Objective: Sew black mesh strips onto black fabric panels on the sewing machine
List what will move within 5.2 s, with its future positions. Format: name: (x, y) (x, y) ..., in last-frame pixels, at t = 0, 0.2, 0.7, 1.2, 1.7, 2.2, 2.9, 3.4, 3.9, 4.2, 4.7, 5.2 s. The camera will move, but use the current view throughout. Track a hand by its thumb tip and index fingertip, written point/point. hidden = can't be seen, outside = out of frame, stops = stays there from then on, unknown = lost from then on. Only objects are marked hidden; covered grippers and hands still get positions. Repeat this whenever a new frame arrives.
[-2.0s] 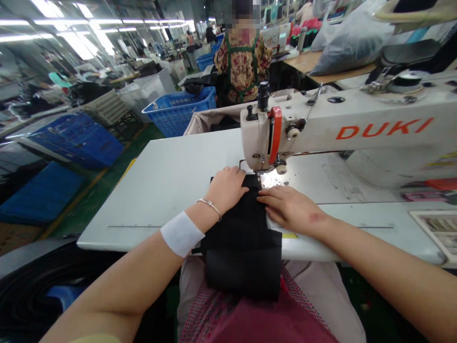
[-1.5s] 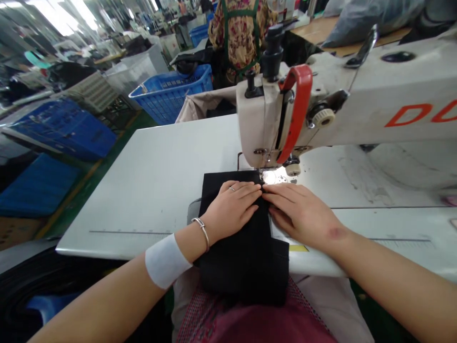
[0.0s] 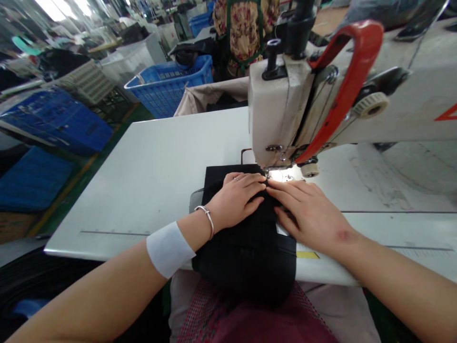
black fabric panel with mesh pocket: (246, 246) (246, 247) (256, 266) (251, 274) (243, 277) (251, 274) (246, 264) (245, 253) (240, 237) (239, 228) (239, 219) (237, 219)
left hand: (263, 198)/(268, 190) (263, 198)/(268, 189) (268, 250)/(272, 215) (266, 245)/(265, 238) (243, 233)/(262, 224) (252, 256)/(264, 253) (265, 226)/(273, 206) (265, 217)/(271, 199) (261, 199)/(267, 184) (257, 196)/(264, 180) (204, 231)/(210, 216) (203, 231)/(207, 217)
right hand: (277, 209)/(266, 191) (277, 209)/(266, 191) (286, 220)/(276, 213) (286, 238)/(275, 223) (294, 292)/(269, 278) (302, 289)/(278, 270) (293, 286)/(271, 271) (290, 265)/(269, 255) (285, 240)/(266, 231) (281, 231)/(267, 223) (281, 233)/(268, 223) (286, 229)/(272, 220)

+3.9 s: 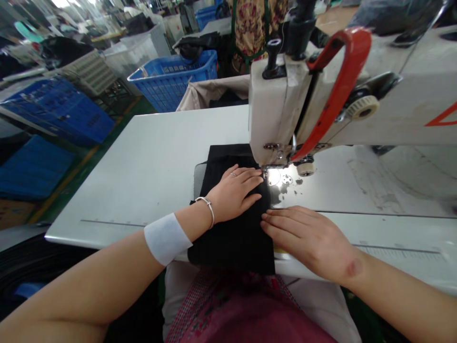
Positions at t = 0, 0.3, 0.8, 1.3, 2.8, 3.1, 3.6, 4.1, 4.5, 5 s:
black fabric panel with mesh pocket: (236, 232) (236, 224) (236, 215) (234, 214) (243, 235) (244, 238) (242, 231) stops
left hand: (259, 197)/(265, 182) (255, 193)/(263, 178) (202, 225)/(207, 211) (201, 225)/(205, 211) (256, 216)/(266, 207) (256, 213)/(260, 207) (248, 207)/(258, 202) (251, 214)/(266, 205) stops
right hand: (279, 236)/(261, 227) (276, 228)/(263, 219) (276, 230)/(264, 219) (281, 227)/(269, 217) (278, 224)/(267, 216) (278, 224)/(266, 215) (278, 226)/(267, 214) (278, 226)/(269, 221) (277, 226)/(271, 223) (277, 226)/(268, 220)

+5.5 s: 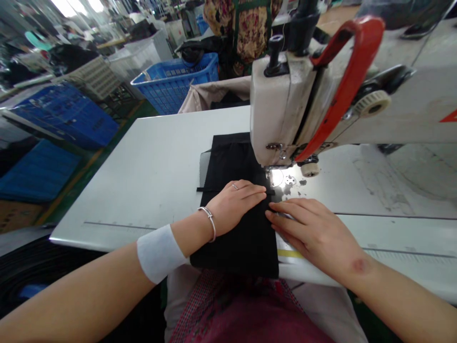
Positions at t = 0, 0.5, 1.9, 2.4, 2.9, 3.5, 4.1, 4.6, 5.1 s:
black fabric panel with mesh pocket: (243, 229) (240, 219) (238, 213) (329, 263) (335, 220) (325, 224) (310, 216) (311, 213) (307, 214)
left hand: (251, 202)/(267, 197) (253, 187)/(268, 184) (249, 180)/(266, 178) (258, 199)/(269, 185) (275, 216)/(274, 189) (285, 279)/(276, 229) (268, 256)/(273, 255) (270, 263)/(274, 262) (263, 275)/(276, 269)
right hand: (279, 227)/(267, 216) (276, 224)/(265, 211) (279, 291)/(271, 263) unknown

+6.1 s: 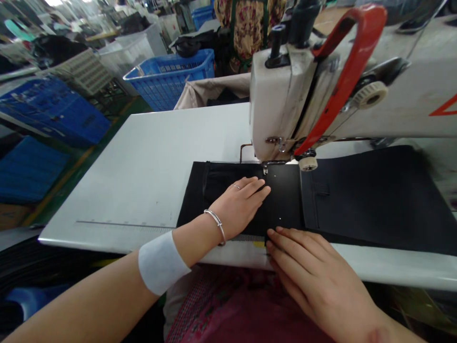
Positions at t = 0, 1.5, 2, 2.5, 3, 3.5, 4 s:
black fabric panel with mesh pocket: (303, 197) (299, 180) (298, 182) (297, 177) (294, 173) (288, 168) (279, 166)
left hand: (261, 204)/(272, 191) (256, 170)/(261, 164) (259, 167)/(256, 168) (258, 188)/(266, 184) (259, 199)/(271, 194) (259, 199)/(269, 195) (261, 190)/(270, 184)
right hand: (281, 264)/(267, 252) (275, 225)/(267, 214) (275, 224)/(267, 214) (277, 217)/(267, 206) (296, 206)/(277, 196) (293, 197)/(275, 186) (286, 190)/(273, 177)

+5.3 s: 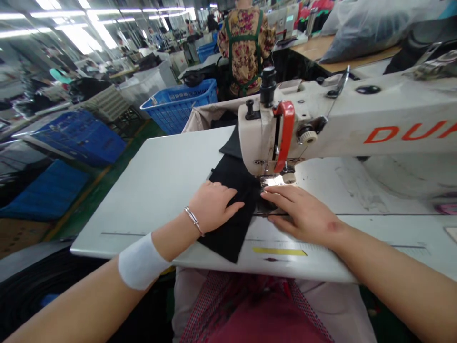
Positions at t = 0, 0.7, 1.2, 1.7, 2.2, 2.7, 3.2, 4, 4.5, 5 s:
black fabric panel with mesh pocket: (234, 179) (231, 175) (234, 180) (235, 184) (234, 183) (232, 179) (232, 169) (232, 161) stops
left hand: (243, 205)/(238, 194) (253, 209)/(263, 194) (251, 227)/(266, 210) (262, 243)/(268, 238) (266, 231)/(275, 215) (262, 228)/(269, 211) (259, 211)/(264, 198) (258, 203)/(262, 200) (256, 203)/(263, 203) (260, 204)/(264, 205)
right hand: (274, 216)/(264, 198) (274, 218)/(263, 210) (270, 219)/(265, 215) (285, 252)/(273, 240) (286, 260)/(267, 243) (285, 259)/(268, 244) (278, 239)/(264, 226) (273, 214)/(262, 206) (272, 215)/(266, 211) (272, 215)/(266, 210)

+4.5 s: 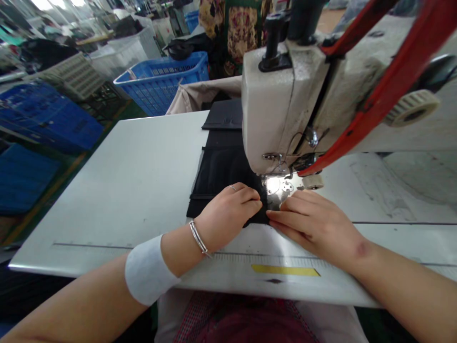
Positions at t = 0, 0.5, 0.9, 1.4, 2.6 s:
black fabric panel with mesh pocket: (226, 155) (224, 154) (226, 151) (222, 150) (223, 143)
left hand: (256, 207)/(265, 206) (261, 209)/(265, 208) (258, 201)/(264, 197) (257, 198)/(265, 193) (254, 189)/(262, 187)
right hand: (276, 223)/(269, 217) (277, 224)/(268, 216) (275, 211)/(268, 206) (274, 208)/(267, 200) (274, 202)/(265, 193)

